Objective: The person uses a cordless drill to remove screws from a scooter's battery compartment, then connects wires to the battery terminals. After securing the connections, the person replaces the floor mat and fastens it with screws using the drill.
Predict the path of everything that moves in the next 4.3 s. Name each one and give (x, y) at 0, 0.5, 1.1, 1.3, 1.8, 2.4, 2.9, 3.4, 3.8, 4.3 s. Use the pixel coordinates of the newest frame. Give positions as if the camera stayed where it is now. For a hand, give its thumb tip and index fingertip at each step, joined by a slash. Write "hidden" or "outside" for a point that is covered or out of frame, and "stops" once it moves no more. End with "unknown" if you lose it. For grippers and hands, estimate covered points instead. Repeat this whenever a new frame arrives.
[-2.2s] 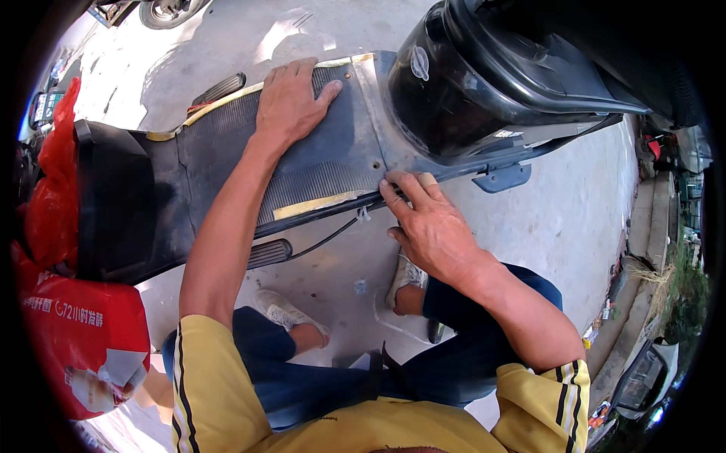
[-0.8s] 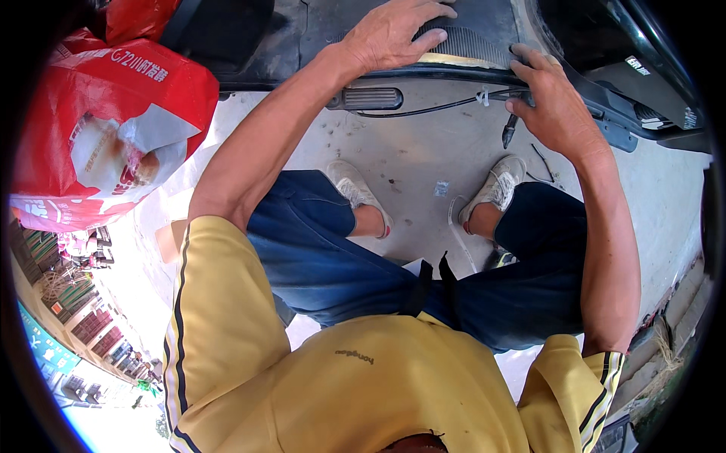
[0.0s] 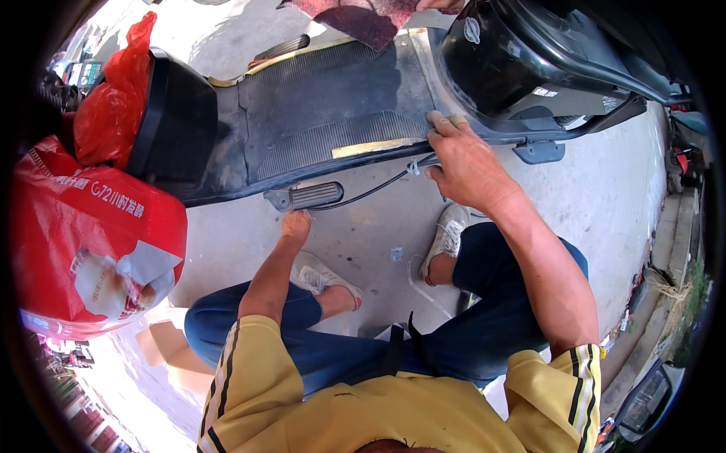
small metal screw: hidden (374, 227) (367, 84) (422, 114) (427, 121) (434, 123) (427, 120) (425, 125) hidden hidden
left hand: (307, 217)/(303, 218) (375, 245)/(374, 237) (370, 86)/(367, 82) (415, 114)/(417, 106) (417, 123)/(422, 113) (423, 122)/(426, 114) (415, 125)/(424, 112) (416, 125)/(420, 118) (413, 118)/(420, 112) (406, 114)/(414, 111)
right hand: (434, 170)/(435, 138) (432, 172)/(435, 143) (442, 176)/(437, 135) (448, 180)/(437, 138) (445, 179)/(439, 141) (447, 181)/(440, 138) (445, 177)/(439, 137) (440, 180)/(434, 140) (482, 176)/(492, 158) (500, 289)/(507, 282)

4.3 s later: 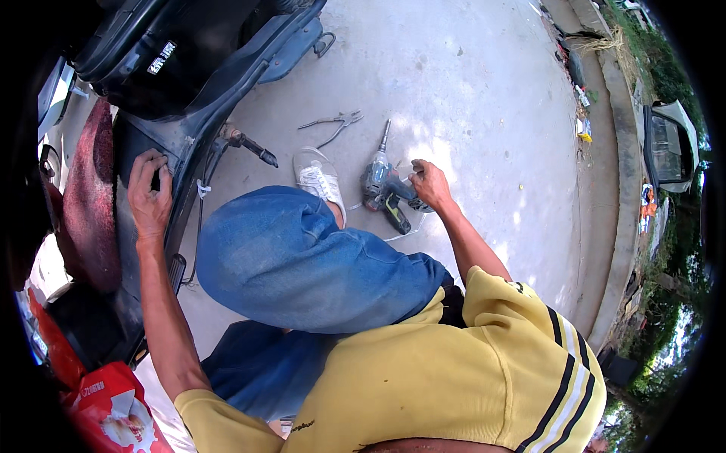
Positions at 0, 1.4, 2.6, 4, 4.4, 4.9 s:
grey and green cordless drill: (380, 181) (340, 92) (164, 116) (129, 130) (132, 131) (138, 129)
left hand: (161, 169)/(162, 160) (163, 159)/(161, 153) (169, 157)/(168, 151) stops
right hand: (411, 176)/(413, 163) (370, 141)/(354, 118) (187, 144)/(206, 127) (148, 148)/(164, 121) (149, 148)/(168, 120) (157, 149)/(175, 117)

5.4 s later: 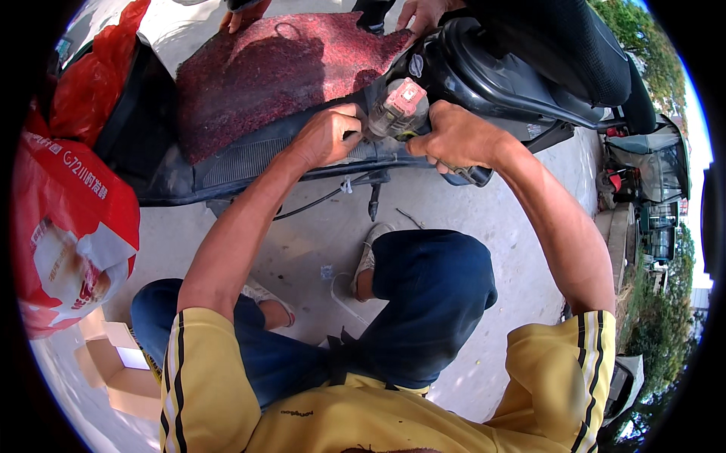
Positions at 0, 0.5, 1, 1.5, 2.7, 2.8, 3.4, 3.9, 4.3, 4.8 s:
grey and green cordless drill: (399, 112) (395, 115) (446, 116) (435, 127) (462, 125) (455, 122) (435, 108) (402, 118) (401, 125) (404, 126)
small metal screw: hidden hidden hidden hidden (214, 238) (216, 237) (258, 189) (336, 118) (343, 68) (349, 76)
left hand: (358, 137)/(356, 136) (358, 137)/(359, 134) (350, 127)/(358, 120) (345, 115)/(334, 84) (215, 243)/(215, 242) (219, 242)/(219, 242) (251, 274)/(256, 266) (328, 119)/(334, 114) (337, 71)/(341, 66) (342, 77)/(349, 72)
right hand: (409, 148)/(430, 149) (410, 151)/(431, 151) (447, 165)/(459, 165) (417, 164)/(420, 173) (445, 132)/(433, 129) (441, 130)/(431, 128) (414, 135)/(418, 145) (387, 150)/(395, 158) (389, 154)/(398, 158) (393, 152)/(401, 158)

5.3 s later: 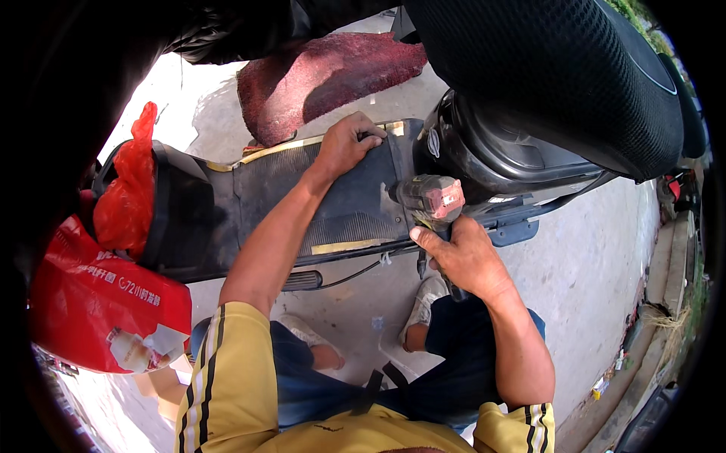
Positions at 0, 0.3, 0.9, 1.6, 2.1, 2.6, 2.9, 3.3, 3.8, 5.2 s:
grey and green cordless drill: (431, 200) (428, 202) (425, 203) (427, 201) (429, 200) (431, 200) (432, 200) (433, 197) (436, 184) (393, 111)
right hand: (417, 233)/(432, 230) (416, 236)/(432, 232) (414, 236)/(430, 230) (415, 234)/(431, 230) (416, 233)/(430, 227) (415, 231)/(432, 230) (415, 231)/(432, 232) (414, 227)/(431, 232) (417, 214)/(427, 227) (381, 141)/(398, 161)

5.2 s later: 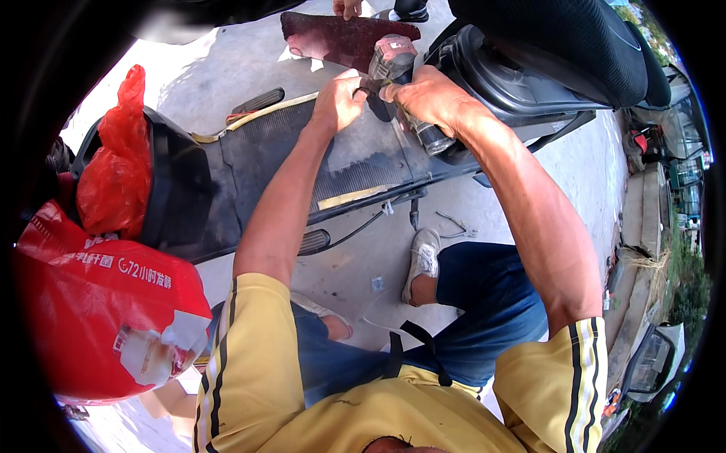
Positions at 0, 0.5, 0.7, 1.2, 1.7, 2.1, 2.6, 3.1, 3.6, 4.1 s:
grey and green cordless drill: (392, 63) (392, 64) (390, 58) (389, 46) (389, 53) (389, 52) (383, 54) (382, 54) (373, 56) (430, 134)
left hand: (364, 93)/(368, 88) (365, 92)/(372, 87) (361, 91)/(365, 88) (360, 89)/(368, 89) (363, 88)/(370, 90) (362, 88)/(369, 88) (361, 86)/(361, 87) (361, 85)/(358, 84) (355, 87)/(358, 81) (357, 81)/(349, 68)
right hand: (382, 91)/(398, 109) (384, 90)/(399, 104) (379, 86)/(392, 97) (376, 72)/(379, 85) (377, 85)/(383, 92) (375, 85)/(379, 89) (378, 89)/(375, 92) (380, 91)/(372, 90) (377, 96)/(370, 95) (433, 182)/(436, 175)

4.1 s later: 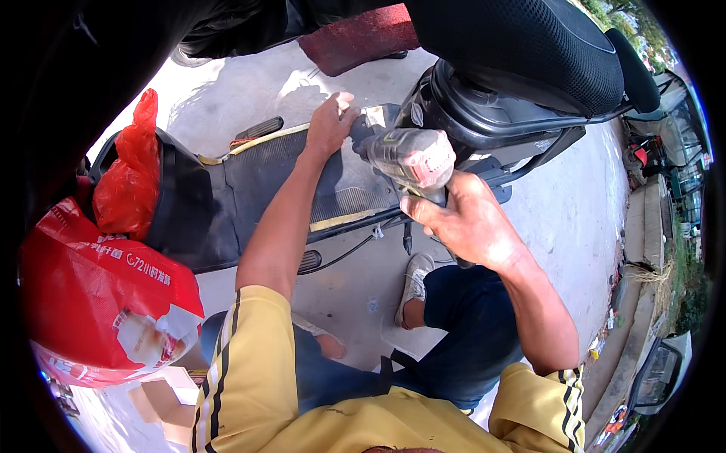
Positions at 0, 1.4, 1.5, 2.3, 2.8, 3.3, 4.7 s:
grey and green cordless drill: (411, 160) (493, 188) (472, 199) (350, 317) (337, 317) (331, 332) (340, 336)
dark red floor mat: (361, 39) (303, 63) (306, 70) (318, 185) (317, 185) (332, 185) (328, 187)
left hand: (355, 111)/(349, 99) (286, 70)/(289, 74) (275, 89)/(275, 91) (292, 240)/(311, 227) (295, 231)/(280, 234) (376, 240)/(373, 208) (393, 228)/(405, 177)
right hand: (412, 205)/(418, 198) (485, 252)/(455, 217) (467, 265)/(441, 227) (373, 369)/(346, 327) (364, 368)/(339, 330) (369, 390)/(343, 354) (378, 391)/(355, 352)

